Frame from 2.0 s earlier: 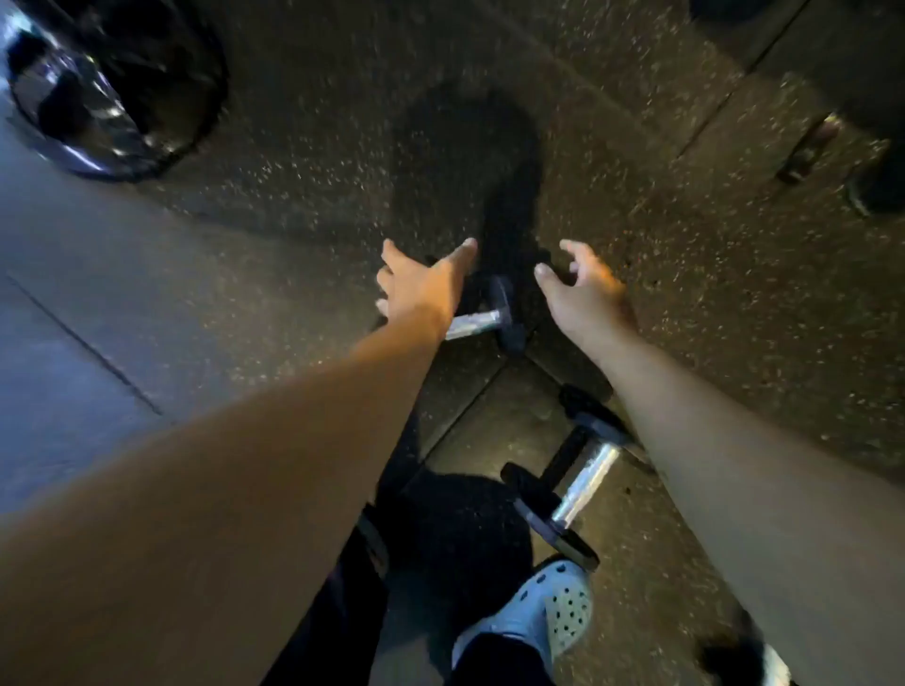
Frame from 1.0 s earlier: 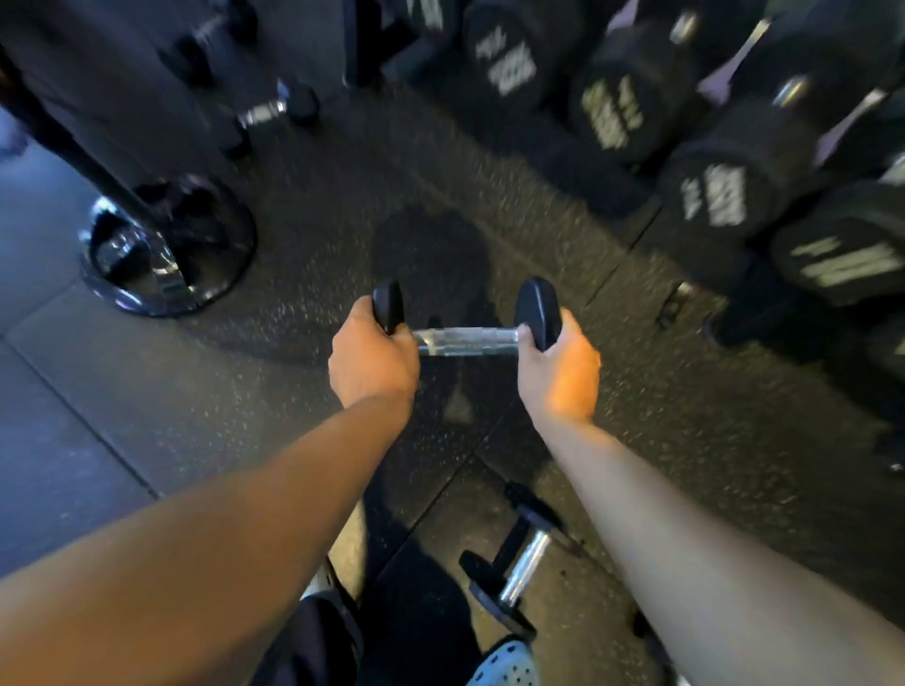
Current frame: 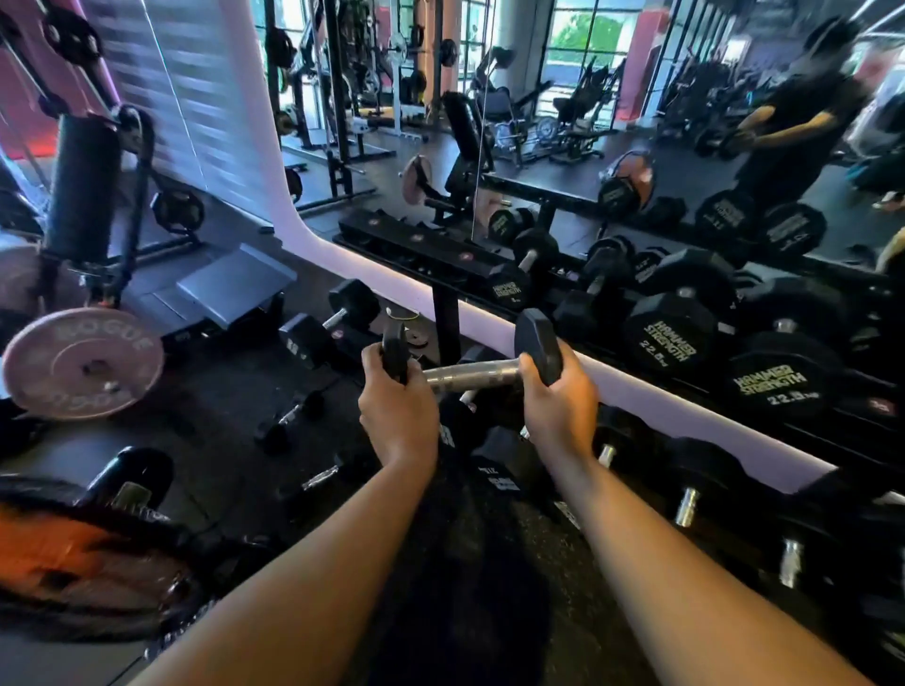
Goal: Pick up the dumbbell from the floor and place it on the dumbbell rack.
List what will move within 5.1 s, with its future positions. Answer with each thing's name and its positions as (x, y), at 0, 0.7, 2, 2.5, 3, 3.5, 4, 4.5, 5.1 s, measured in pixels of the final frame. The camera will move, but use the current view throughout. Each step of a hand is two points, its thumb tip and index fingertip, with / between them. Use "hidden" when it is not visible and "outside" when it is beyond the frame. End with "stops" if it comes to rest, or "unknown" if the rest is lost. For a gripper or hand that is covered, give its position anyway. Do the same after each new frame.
small black dumbbell with thin heads: (470, 375) (423, 209) (372, 197) (371, 211) stops
left hand: (407, 359)/(395, 351) (387, 201)/(381, 195) (355, 198)/(347, 198) (355, 210)/(346, 211) (361, 197)/(342, 203) (439, 175)/(434, 175) (594, 238)/(601, 238) (720, 422)/(747, 426) outside
right hand: (530, 355)/(534, 341) (454, 196)/(461, 193) (384, 182)/(387, 179) (381, 197)/(385, 194) (387, 189)/(392, 189) (474, 171)/(477, 175) (625, 248)/(631, 253) (754, 480)/(772, 504) outside

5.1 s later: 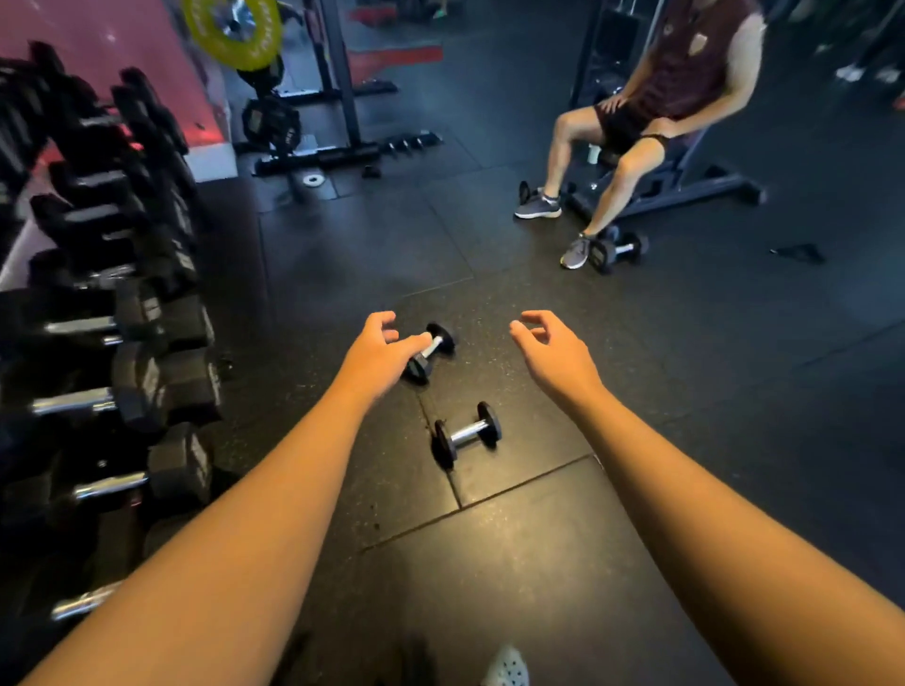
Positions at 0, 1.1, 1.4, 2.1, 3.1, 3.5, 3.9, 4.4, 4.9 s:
small black dumbbell with thin heads: (467, 433) (467, 433) (468, 433) (445, 360) (206, 260) outside hidden hidden hidden
left hand: (432, 328)/(399, 311) (452, 400)/(417, 403) (452, 425)/(433, 431) (423, 359)/(418, 361) (145, 283)/(131, 285) outside unknown
right hand: (514, 320)/(519, 316) (486, 383)/(494, 382) (475, 411)/(483, 409) (462, 341)/(465, 336) (237, 210)/(228, 190) outside unknown

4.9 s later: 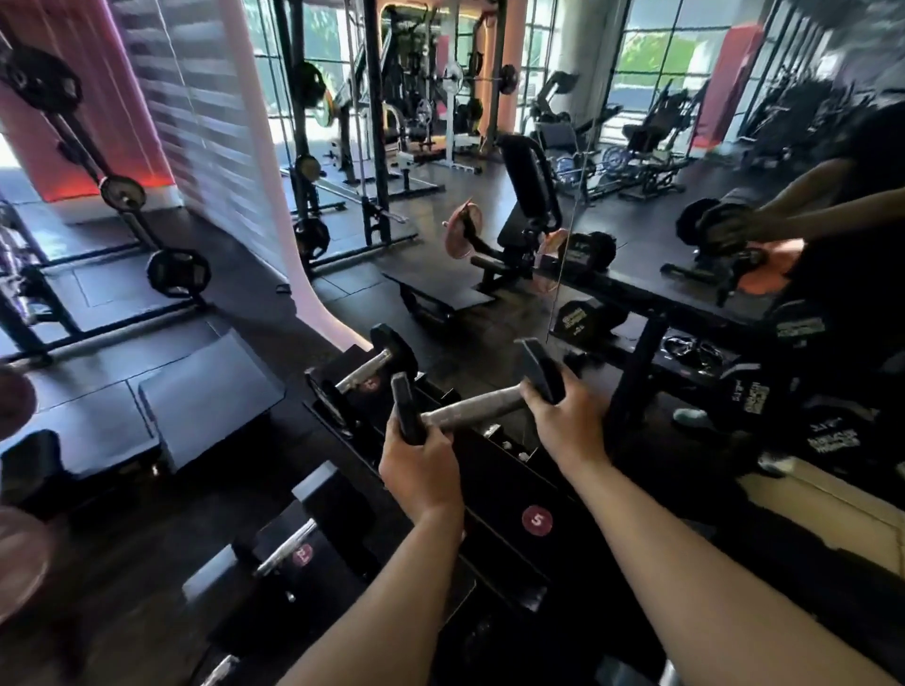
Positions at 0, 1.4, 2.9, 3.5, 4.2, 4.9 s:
small black dumbbell with thin heads: (474, 409) (437, 429) hidden hidden hidden hidden
left hand: (421, 419)/(417, 413) (428, 454)/(397, 448) unknown
right hand: (522, 383)/(525, 372) (458, 397)/(461, 383) unknown

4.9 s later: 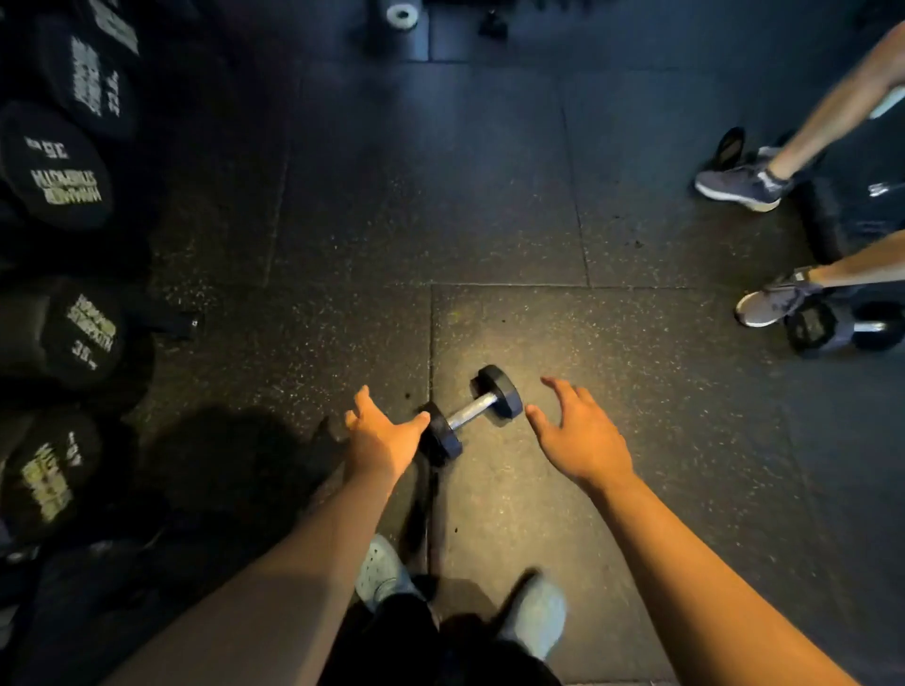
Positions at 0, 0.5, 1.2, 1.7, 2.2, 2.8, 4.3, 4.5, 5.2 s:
black dumbbell with thicker heads: (471, 412) (474, 409) (471, 414) (401, 362) outside hidden hidden hidden hidden
left hand: (428, 411)/(364, 391) (457, 401)/(415, 402) (441, 423)/(420, 421) (334, 377)/(280, 373) unknown
right hand: (529, 402)/(542, 375) (496, 386)/(509, 365) (491, 395)/(498, 376) (441, 328)/(457, 288) outside unknown

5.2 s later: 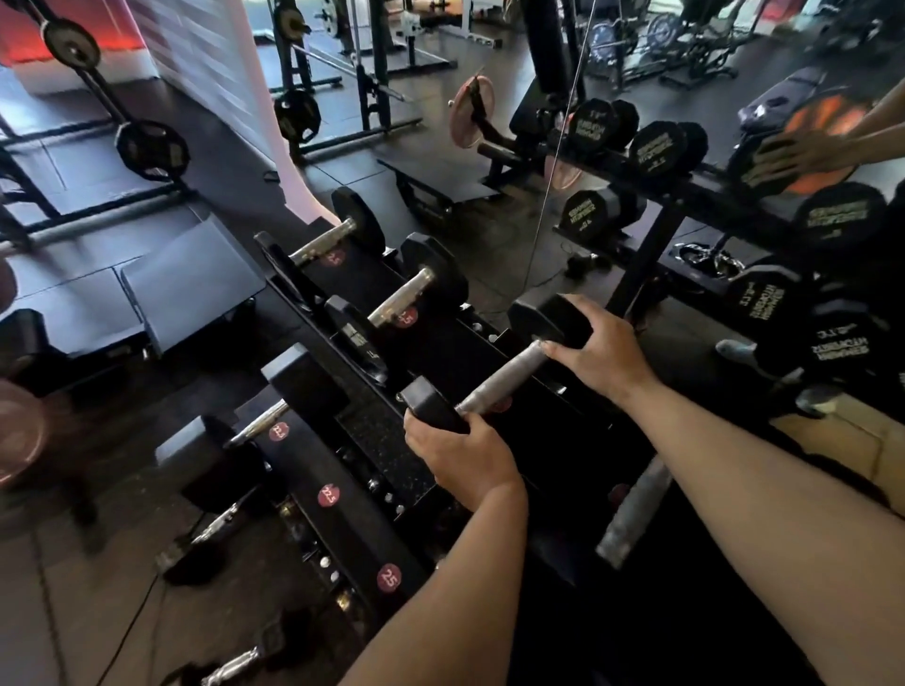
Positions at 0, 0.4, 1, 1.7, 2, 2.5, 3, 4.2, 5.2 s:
left hand: (464, 407)/(416, 408) (467, 399)/(418, 405) (465, 376)/(395, 396) (344, 289)/(265, 312) (298, 231)/(236, 254) (272, 210)/(218, 216) (285, 243)/(265, 227) (363, 275)/(313, 276) (350, 283)/(305, 305)
right hand: (542, 348)/(549, 307) (529, 343)/(536, 307) (520, 325)/(540, 292) (464, 249)/(480, 205) (384, 198)/(401, 164) (322, 184)/(343, 159) (332, 211)/(345, 185) (396, 236)/(408, 213) (428, 239)/(440, 209)

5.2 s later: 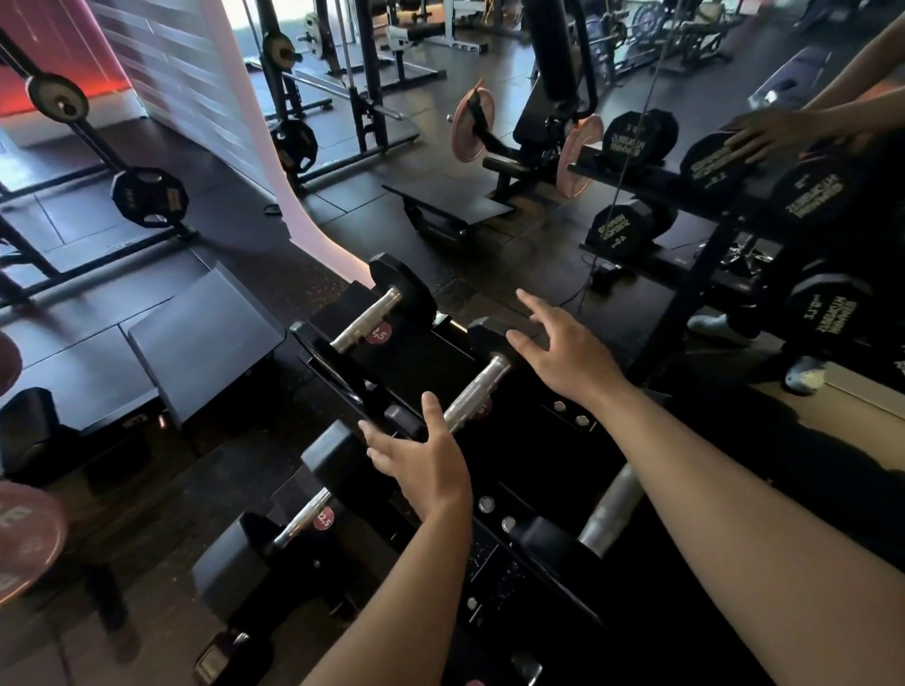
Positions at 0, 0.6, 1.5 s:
left hand: (431, 398)/(371, 421) (560, 493)/(503, 489) (557, 506)/(542, 507)
right hand: (518, 331)/(524, 289) (652, 394)/(640, 379) (649, 397)/(637, 385)

